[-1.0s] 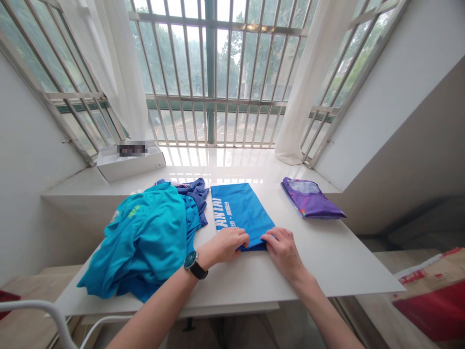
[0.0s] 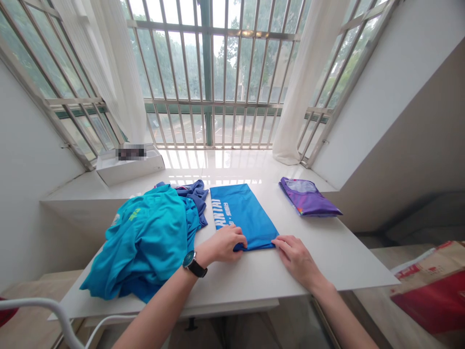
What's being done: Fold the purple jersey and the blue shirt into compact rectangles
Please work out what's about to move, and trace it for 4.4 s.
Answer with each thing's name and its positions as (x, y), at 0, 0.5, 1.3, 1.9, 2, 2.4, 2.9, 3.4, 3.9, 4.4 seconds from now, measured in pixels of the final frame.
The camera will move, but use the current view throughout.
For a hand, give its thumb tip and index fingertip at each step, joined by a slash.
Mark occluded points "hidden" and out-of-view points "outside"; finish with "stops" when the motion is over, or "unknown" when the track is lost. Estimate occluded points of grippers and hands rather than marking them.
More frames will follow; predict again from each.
blue shirt with white lettering: (240, 215) (240, 213) (241, 213) (241, 215) (240, 214) (240, 212) (243, 213) (242, 214) (241, 215) (246, 243)
left hand: (239, 252)/(245, 250) (248, 251)/(252, 244) (257, 235)/(253, 238) (251, 223)/(251, 226) (252, 223)/(252, 226) (254, 225)/(253, 227) (255, 245)/(258, 244) (256, 248)/(257, 247) (248, 245)/(248, 239) (239, 305)/(245, 269)
right hand: (281, 247)/(272, 244) (275, 241)/(268, 235) (280, 230)/(275, 226) (265, 241)/(266, 241) (266, 241)/(267, 241) (260, 232)/(261, 233) (278, 237)/(278, 222) (279, 241)/(273, 241) (252, 236)/(247, 224) (265, 303)/(258, 257)

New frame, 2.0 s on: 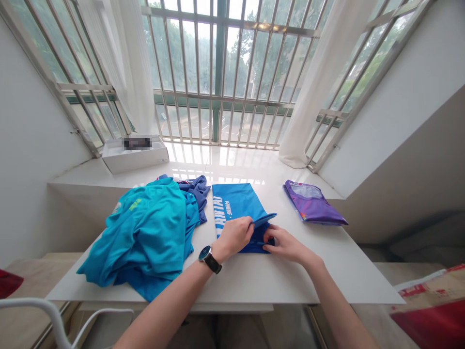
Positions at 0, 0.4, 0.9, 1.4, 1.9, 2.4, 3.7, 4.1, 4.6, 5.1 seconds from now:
blue shirt with white lettering: (241, 214) (242, 212) (244, 213) (243, 214) (242, 215) (245, 244) (249, 241) (251, 243) (250, 241) (241, 206)
left hand: (253, 225)/(252, 227) (254, 226)/(254, 228) (254, 247)/(257, 246) (255, 250)/(255, 249) (246, 246)/(248, 240) (233, 306)/(242, 271) (226, 236)/(222, 246) (227, 237)/(219, 250) (233, 259)/(235, 241) (238, 227)/(237, 212)
right hand: (265, 244)/(267, 245) (260, 234)/(261, 235) (278, 241)/(280, 226) (280, 246)/(273, 244) (251, 237)/(248, 224) (259, 306)/(256, 259) (272, 252)/(281, 263) (279, 258)/(285, 274) (266, 266)/(268, 247) (247, 223)/(247, 210)

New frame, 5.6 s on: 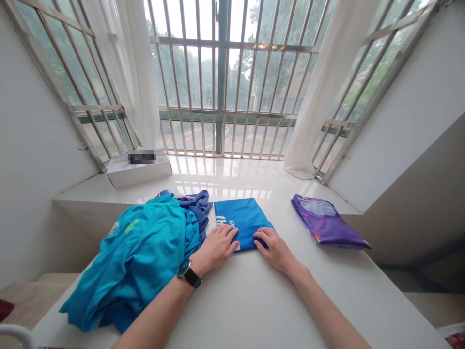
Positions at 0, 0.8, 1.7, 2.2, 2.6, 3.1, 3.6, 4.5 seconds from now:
blue shirt with white lettering: (243, 222) (250, 229) (247, 231) stops
left hand: (237, 241)/(238, 229) (225, 228)/(228, 232) (233, 240)/(232, 238) (230, 230)/(226, 237) (226, 231)/(222, 233) (238, 242)/(238, 245) (225, 236)/(223, 237) (226, 231)/(225, 235)
right hand: (257, 240)/(253, 238) (240, 241)/(242, 237) (245, 240)/(253, 238) (256, 230)/(263, 238) (262, 227)/(266, 233) (246, 240)/(246, 242) (256, 234)/(258, 235) (257, 233)/(259, 235)

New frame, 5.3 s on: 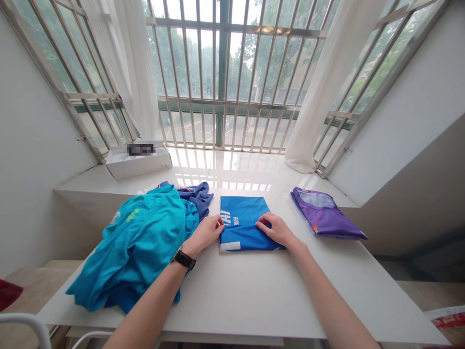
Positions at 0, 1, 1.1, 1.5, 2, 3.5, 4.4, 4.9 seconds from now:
blue shirt with white lettering: (247, 223) (250, 224) (250, 224) (250, 224) (250, 223) (247, 225) (247, 235) (254, 235)
left hand: (224, 225)/(224, 227) (247, 251)/(251, 232) (247, 251)/(251, 232) (247, 251)/(251, 232) (248, 250)/(251, 232) (244, 243)/(249, 230) (262, 269)/(257, 260) (248, 250)/(246, 239)
right hand: (258, 222)/(259, 226) (278, 241)/(280, 236) (280, 241)/(282, 235) (272, 245)/(273, 239) (269, 228)/(271, 230) (266, 219)/(271, 218) (265, 226)/(262, 218) (265, 221)/(264, 218)

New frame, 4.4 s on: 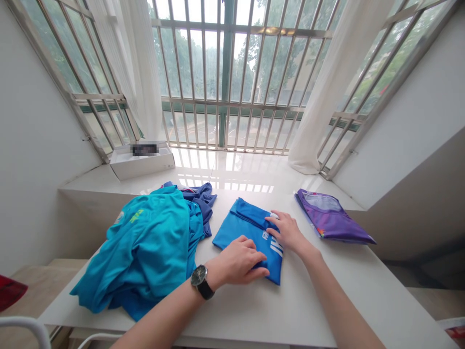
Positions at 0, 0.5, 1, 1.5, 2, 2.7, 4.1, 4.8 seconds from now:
blue shirt with white lettering: (251, 238) (258, 238) (258, 240) (252, 228) (250, 221) (253, 222) stops
left hand: (268, 273)/(263, 264) (253, 253)/(251, 242) (257, 279)/(256, 256) (233, 244)/(238, 241) (232, 231)/(236, 225) (228, 221)/(226, 225) (229, 223)/(223, 228) (232, 222)/(226, 226)
right hand: (269, 229)/(266, 220) (269, 223)/(269, 221) (267, 225)/(265, 224) (258, 233)/(258, 233) (266, 246)/(258, 240) (272, 225)/(273, 225) (274, 227)/(285, 236) (274, 229)/(286, 238)

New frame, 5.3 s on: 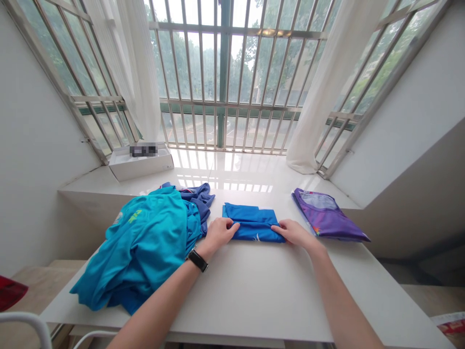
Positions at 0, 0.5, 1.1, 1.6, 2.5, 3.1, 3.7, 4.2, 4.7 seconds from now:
left hand: (238, 223)/(233, 233) (234, 221)/(234, 225) (232, 221)/(231, 226) (224, 219)/(224, 219) (225, 219)/(222, 224) (223, 219)/(224, 218) (230, 224)/(227, 229) (235, 223)/(230, 231) (237, 225)/(228, 235)
right hand: (271, 227)/(281, 236) (272, 226)/(274, 225) (273, 223)/(277, 230) (273, 224)/(277, 230) (273, 224)/(277, 230) (273, 224)/(276, 230) (271, 226)/(277, 233) stops

